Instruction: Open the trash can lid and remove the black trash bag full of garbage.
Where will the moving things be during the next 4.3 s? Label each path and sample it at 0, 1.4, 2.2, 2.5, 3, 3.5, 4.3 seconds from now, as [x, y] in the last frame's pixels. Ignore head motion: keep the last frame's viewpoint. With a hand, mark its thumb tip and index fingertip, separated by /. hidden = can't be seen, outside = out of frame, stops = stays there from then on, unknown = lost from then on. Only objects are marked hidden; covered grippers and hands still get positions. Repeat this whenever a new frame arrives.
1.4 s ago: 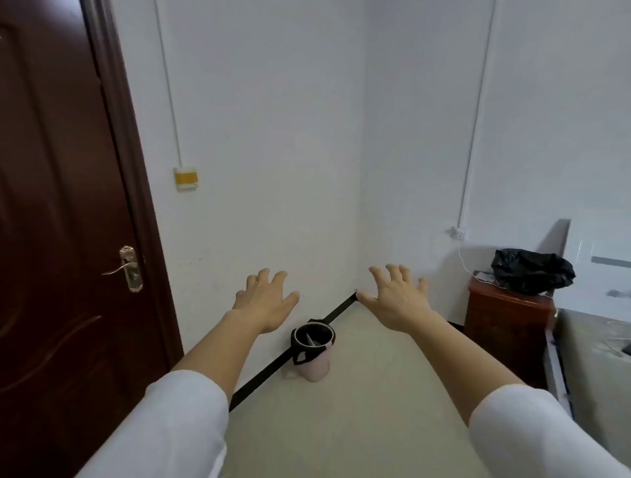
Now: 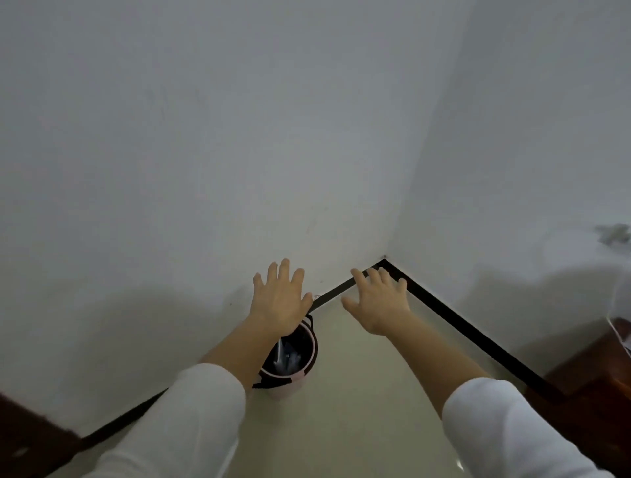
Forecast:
pink ring lid of the trash can: [287, 349] [285, 348] [272, 302] [267, 298] [272, 300] stops
left hand: [308, 290]/[299, 267] [259, 371]/[253, 367] [261, 370]/[256, 367] [261, 370]/[255, 366] [265, 381]/[266, 386] [278, 384]/[283, 380] [273, 374]/[277, 381]
right hand: [343, 293]/[355, 267] [295, 378]/[294, 374] [267, 289]/[263, 279] [268, 290]/[264, 270] [312, 328]/[312, 335] [323, 330]/[322, 334] [312, 353]/[315, 355]

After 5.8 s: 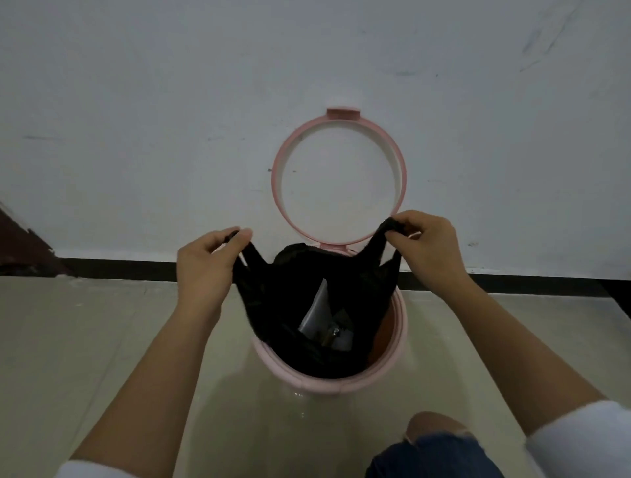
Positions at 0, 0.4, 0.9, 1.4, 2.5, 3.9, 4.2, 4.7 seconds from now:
black trash bag full of garbage: [317, 309] [323, 321] [325, 332] [324, 332] [324, 327] [315, 331] [314, 331] [311, 240]
left hand: [248, 230]/[247, 231] [298, 233]/[312, 245] [327, 256]/[334, 255] [324, 263]/[340, 285] [318, 279]/[319, 281] [313, 258]/[316, 269] [310, 248]/[315, 256] [252, 275]/[240, 267]
right hand: [390, 235]/[382, 231] [362, 246]/[366, 238] [353, 247]/[340, 241] [350, 266]/[346, 264] [347, 269]/[338, 265] [322, 283]/[316, 266] [319, 275]/[316, 273] [323, 179]/[323, 177]

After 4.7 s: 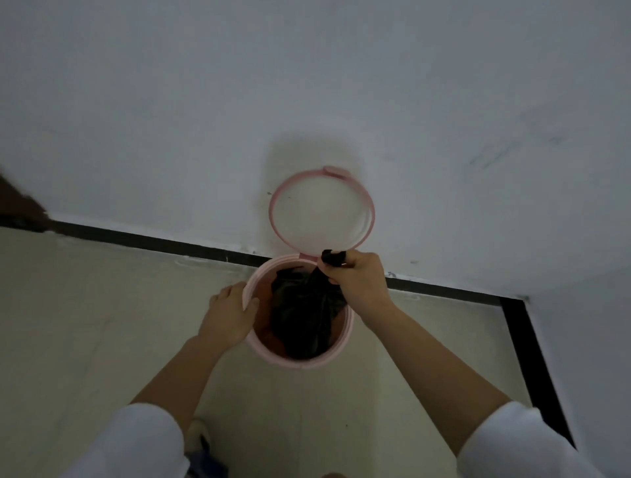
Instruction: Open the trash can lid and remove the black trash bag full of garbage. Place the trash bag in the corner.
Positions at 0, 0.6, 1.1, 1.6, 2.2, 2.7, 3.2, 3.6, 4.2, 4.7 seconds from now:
black trash bag full of garbage: [306, 309] outside hidden hidden hidden hidden hidden hidden hidden hidden

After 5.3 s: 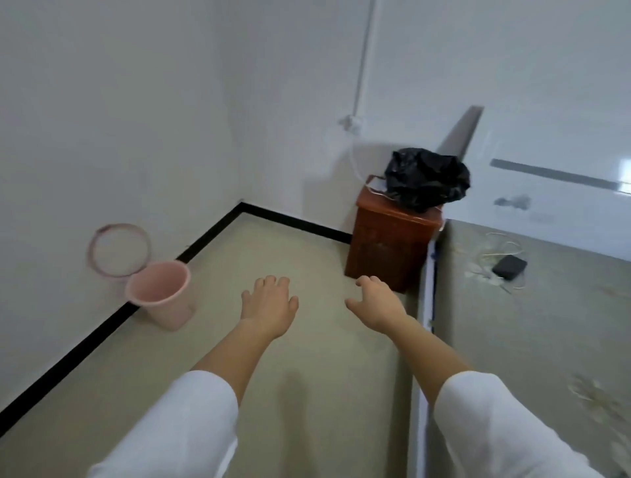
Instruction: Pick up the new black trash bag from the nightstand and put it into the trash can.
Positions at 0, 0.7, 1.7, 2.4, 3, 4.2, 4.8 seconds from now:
new empty black trash bag: [426, 178] [426, 178] [424, 178] [403, 162] [330, 182] [174, 247] [182, 295]
left hand: [295, 294]/[286, 282] [401, 183]/[395, 178] [411, 152]/[406, 153] [386, 145]/[387, 140] [283, 163]/[287, 165] [144, 247]/[140, 244] [153, 284]/[154, 285]
right hand: [347, 298]/[357, 281] [428, 186]/[434, 185] [440, 159]/[443, 164] [417, 140]/[423, 142] [329, 145]/[327, 150] [151, 223]/[146, 222] [161, 284]/[161, 286]

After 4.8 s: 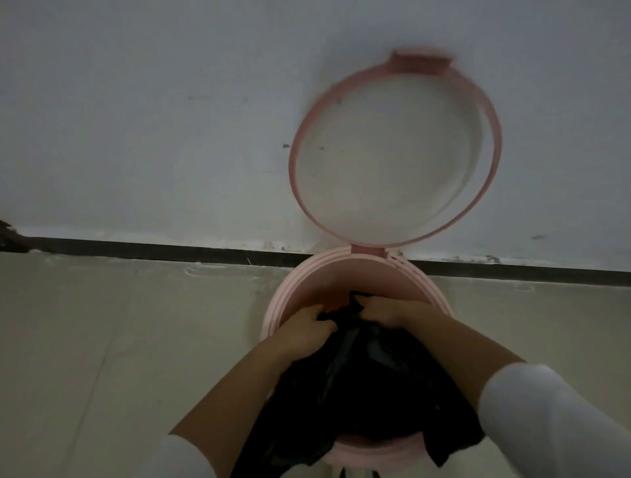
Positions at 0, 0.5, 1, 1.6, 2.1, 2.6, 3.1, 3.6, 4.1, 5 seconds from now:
new empty black trash bag: [360, 384] [362, 397] [366, 380] [360, 353] [350, 328] [355, 332] [352, 362] [362, 377] [357, 364] [360, 364]
left hand: [337, 322]/[341, 312] [344, 365]/[329, 306] [309, 357]/[360, 315] [295, 291]/[282, 292] [262, 286]/[288, 272] [236, 272]/[247, 273] [331, 451]/[342, 422] outside [257, 362]/[271, 356] [304, 275]/[312, 263]
right hand: [358, 315]/[355, 307] [372, 335]/[372, 312] [428, 313]/[428, 293] [415, 293]/[425, 286] [437, 277]/[415, 274] [480, 283]/[471, 276] [431, 424]/[421, 408] [454, 452]/[452, 445] [464, 348]/[454, 358] [427, 296]/[407, 306]

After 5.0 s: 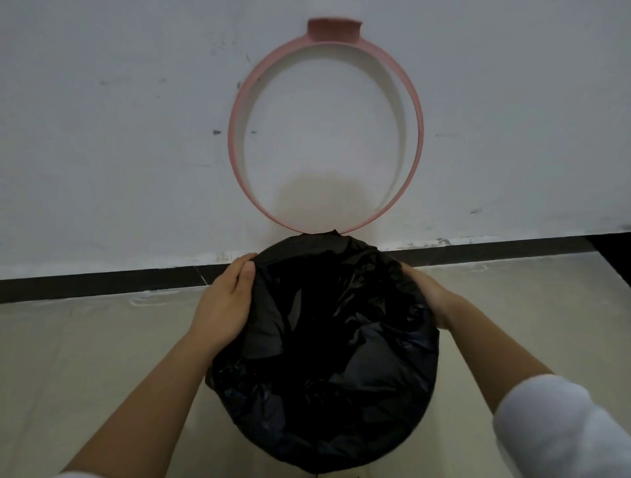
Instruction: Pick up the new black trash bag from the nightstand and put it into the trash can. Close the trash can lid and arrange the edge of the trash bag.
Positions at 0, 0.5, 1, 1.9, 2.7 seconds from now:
pink ring lid of the trash can: [325, 135] [325, 135] [325, 135] [327, 141] [349, 223]
left hand: [251, 259]/[261, 251] [264, 291]/[260, 271] [262, 297]/[258, 271] [248, 257]/[256, 276] [227, 265]/[257, 287]
right hand: [383, 269]/[366, 285] [393, 275]/[393, 268] [359, 364]/[332, 315] [392, 130]/[385, 114] [473, 206]/[431, 235]

